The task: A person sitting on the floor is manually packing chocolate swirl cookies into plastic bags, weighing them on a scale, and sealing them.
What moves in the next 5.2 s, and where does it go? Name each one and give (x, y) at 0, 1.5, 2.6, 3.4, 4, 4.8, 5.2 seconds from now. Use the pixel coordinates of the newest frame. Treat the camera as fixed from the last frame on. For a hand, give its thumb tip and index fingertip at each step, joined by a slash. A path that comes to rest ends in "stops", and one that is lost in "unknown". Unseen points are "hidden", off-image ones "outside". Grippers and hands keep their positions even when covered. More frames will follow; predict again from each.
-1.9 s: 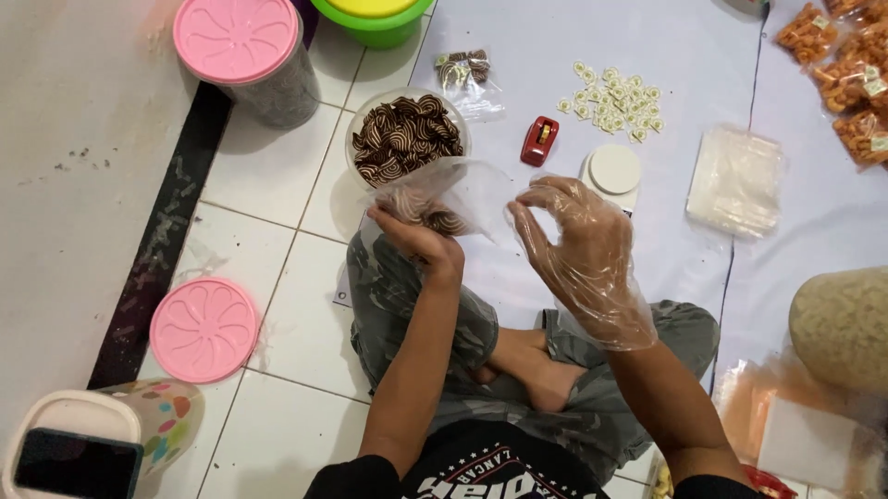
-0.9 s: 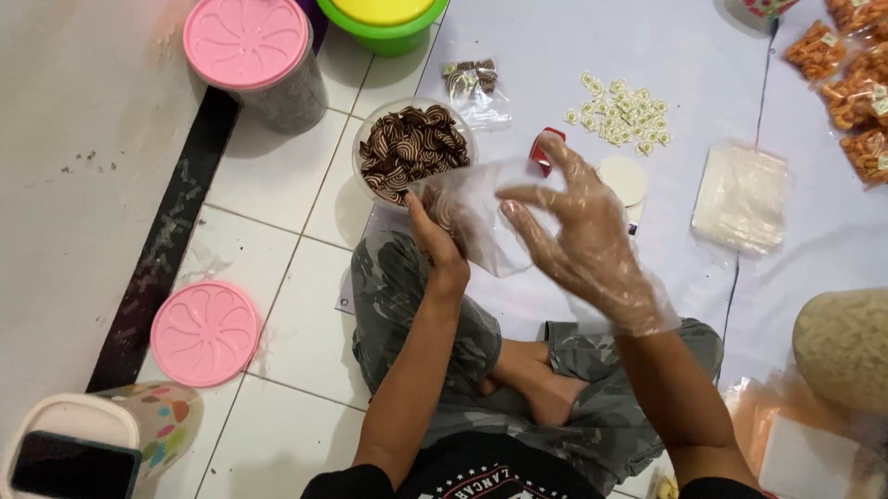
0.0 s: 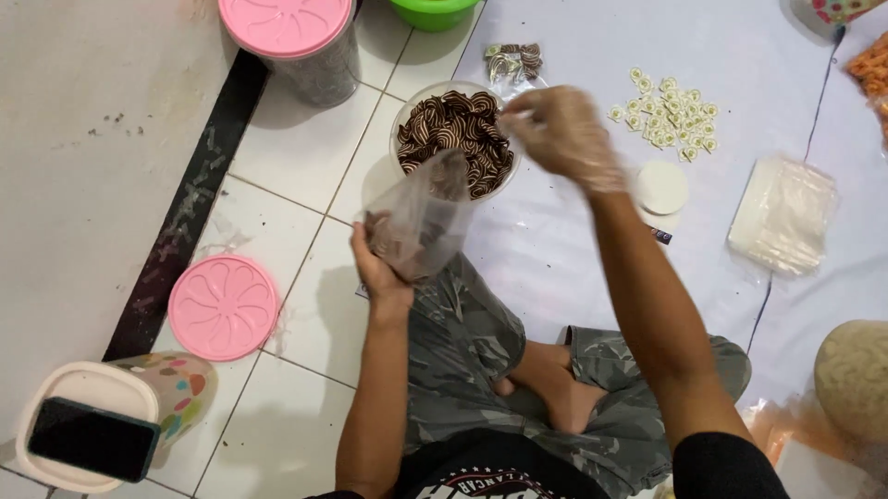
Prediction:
clear plastic bag of chocolate swirl cookies: (416, 222) (442, 183) (692, 155) (673, 176) (673, 176) (737, 130) outside
left hand: (356, 225)/(387, 217) (389, 188)/(412, 170) (543, 219)/(541, 222) (542, 249)/(531, 252) (537, 251)/(530, 252) (585, 231)/(589, 232) (684, 286)/(704, 280)
right hand: (500, 120)/(499, 116) (486, 169)/(478, 141) (752, 142)/(727, 135) (718, 198)/(704, 213) (720, 189)/(705, 211) (813, 146)/(796, 145) outside

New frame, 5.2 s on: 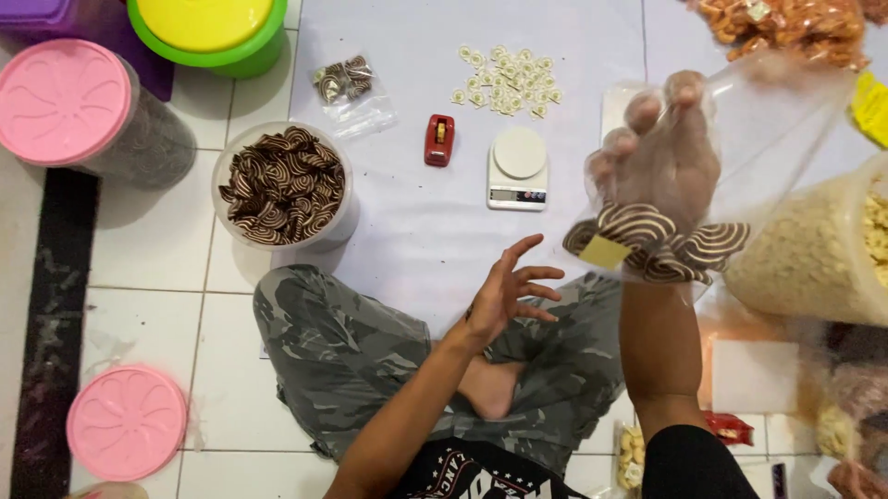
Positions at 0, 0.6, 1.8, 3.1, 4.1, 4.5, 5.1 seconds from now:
clear plastic bag of chocolate swirl cookies: (687, 201) (666, 255) (500, 269) (502, 264) (470, 227) (454, 236) (495, 219)
left hand: (510, 255)/(542, 238) (543, 286)/(559, 249) (431, 238)/(441, 220) (517, 276)/(516, 279) (447, 225)/(454, 223) (477, 237)/(450, 233) (427, 204)/(459, 122)
right hand: (696, 99)/(681, 106) (725, 146)/(685, 150) (578, 264)/(563, 272) (496, 263)/(513, 270) (481, 206)/(505, 201) (522, 227)/(521, 165) (539, 192)/(529, 204)

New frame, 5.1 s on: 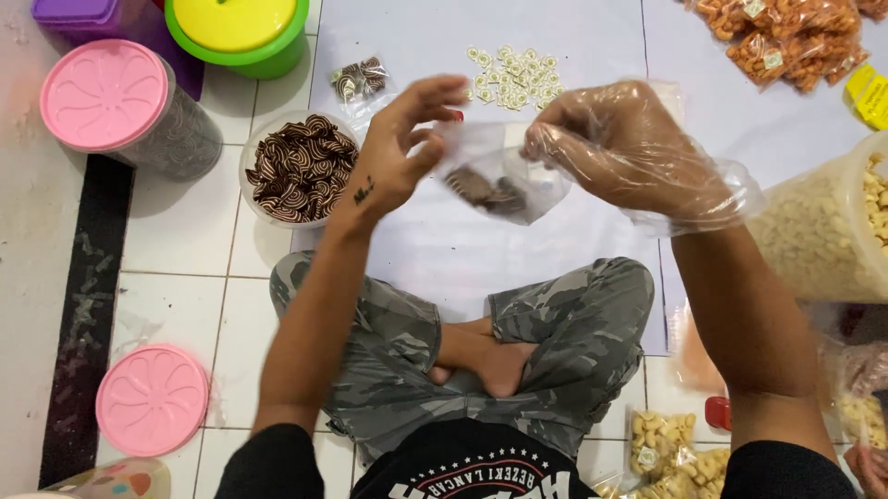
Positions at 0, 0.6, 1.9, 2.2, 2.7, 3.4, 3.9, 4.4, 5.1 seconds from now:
clear plastic bag of chocolate swirl cookies: (497, 173) (523, 162) (514, 201) (506, 213) (500, 215) (498, 217) (529, 231) (509, 225) (527, 179)
left hand: (434, 145)/(464, 87) (458, 181)/(509, 165) (470, 216)/(456, 126) (466, 201)/(453, 136) (482, 205)/(462, 138) (465, 212)/(462, 159) (485, 242)/(520, 224) (478, 236)/(491, 251) (516, 262)/(493, 178)
right hand: (535, 141)/(527, 153) (603, 120)/(641, 113) (583, 195)/(581, 157) (535, 219)/(537, 201) (513, 209)/(507, 195) (520, 202)/(524, 187) (586, 183)/(545, 186) (584, 245)/(545, 117) (587, 145)/(575, 165)

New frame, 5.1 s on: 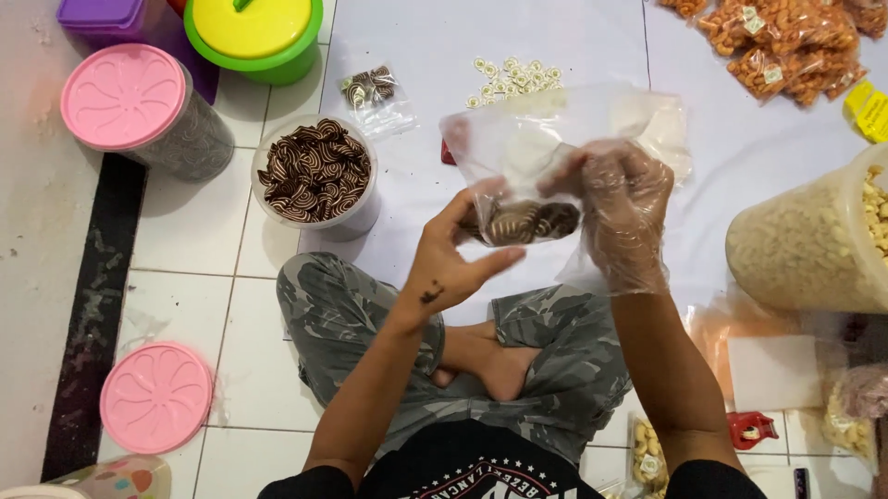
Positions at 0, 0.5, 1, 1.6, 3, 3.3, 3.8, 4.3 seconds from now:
clear plastic bag of chocolate swirl cookies: (534, 180) (543, 212) (539, 227) (522, 181) (512, 217) (515, 237) (547, 231) (539, 187)
left hand: (522, 262)/(501, 180) (526, 246)/(520, 201) (520, 264)/(525, 215) (503, 245)/(489, 177) (464, 200)/(425, 185) (576, 221)/(580, 86) (606, 202)/(575, 202) (447, 185)/(442, 41)
right hand: (592, 147)/(580, 167) (547, 212)/(567, 150) (542, 169)/(555, 153) (538, 221)/(535, 204) (577, 222)/(539, 224) (569, 226)/(537, 224) (535, 249)/(541, 214) (580, 187)/(554, 191)

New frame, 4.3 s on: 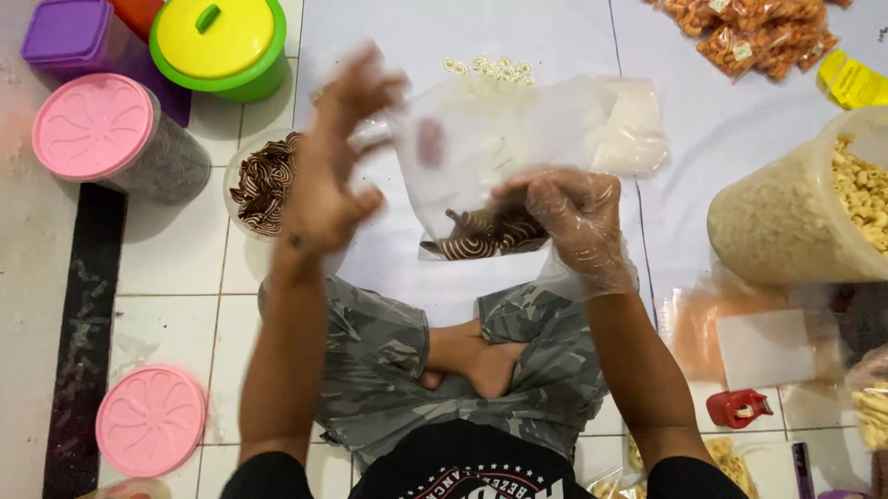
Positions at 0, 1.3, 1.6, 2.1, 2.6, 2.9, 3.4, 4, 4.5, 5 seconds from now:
clear plastic bag of chocolate swirl cookies: (488, 187) (512, 128) (513, 128) (512, 126) (481, 148) (473, 161) (479, 168) (498, 191) (496, 194) (482, 195)
left hand: (378, 195)/(369, 52) (437, 119)/(459, 108) (455, 133)/(477, 115) (447, 117)/(474, 115) (398, 113)/(423, 104) (401, 125)/(433, 121) (409, 137)/(434, 133) (498, 175)/(493, 145) (507, 181)/(497, 139) (458, 156)/(476, 142)
right hand: (527, 185)/(505, 190) (485, 262)/(485, 197) (463, 211)/(460, 206) (452, 224)/(455, 225) (536, 213)/(522, 174) (519, 187)/(514, 137) (557, 125)/(534, 121) (570, 144)/(543, 153) (565, 157)/(540, 167) (572, 138)/(555, 136)

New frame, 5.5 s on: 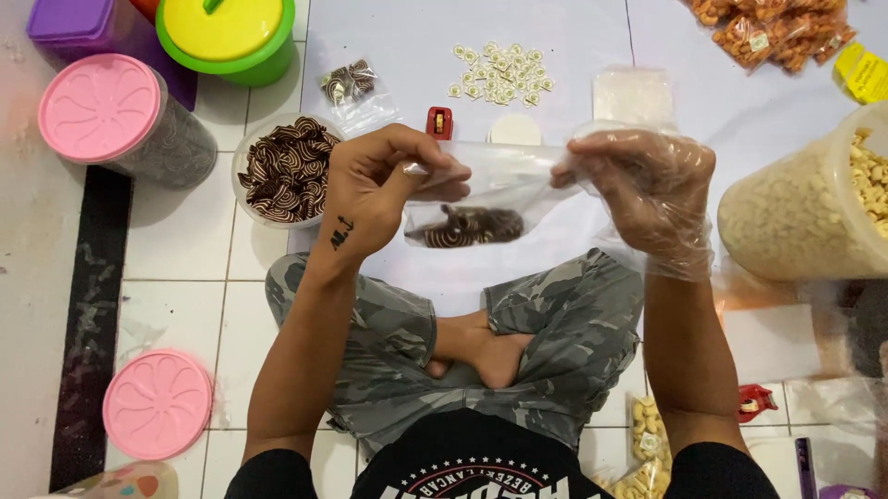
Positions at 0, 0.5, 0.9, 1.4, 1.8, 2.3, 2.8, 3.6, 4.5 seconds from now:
clear plastic bag of chocolate swirl cookies: (479, 201) (483, 206) (490, 199) (495, 206) (502, 214) (511, 197) stops
left hand: (436, 157)/(452, 163) (440, 153)/(453, 166) (455, 164)/(468, 152) (442, 173)/(465, 167) (455, 188)/(459, 162) (444, 160)/(457, 156) (449, 173)/(469, 156) (444, 165)/(463, 150) (441, 165)/(467, 153)
right hand: (580, 148)/(563, 149) (578, 180)/(569, 176) (566, 161)/(566, 157) (578, 169)/(574, 168) (573, 170)/(579, 139) (576, 158)/(578, 149) (575, 170)/(581, 154) (587, 183)/(585, 166) (589, 165)/(588, 156)

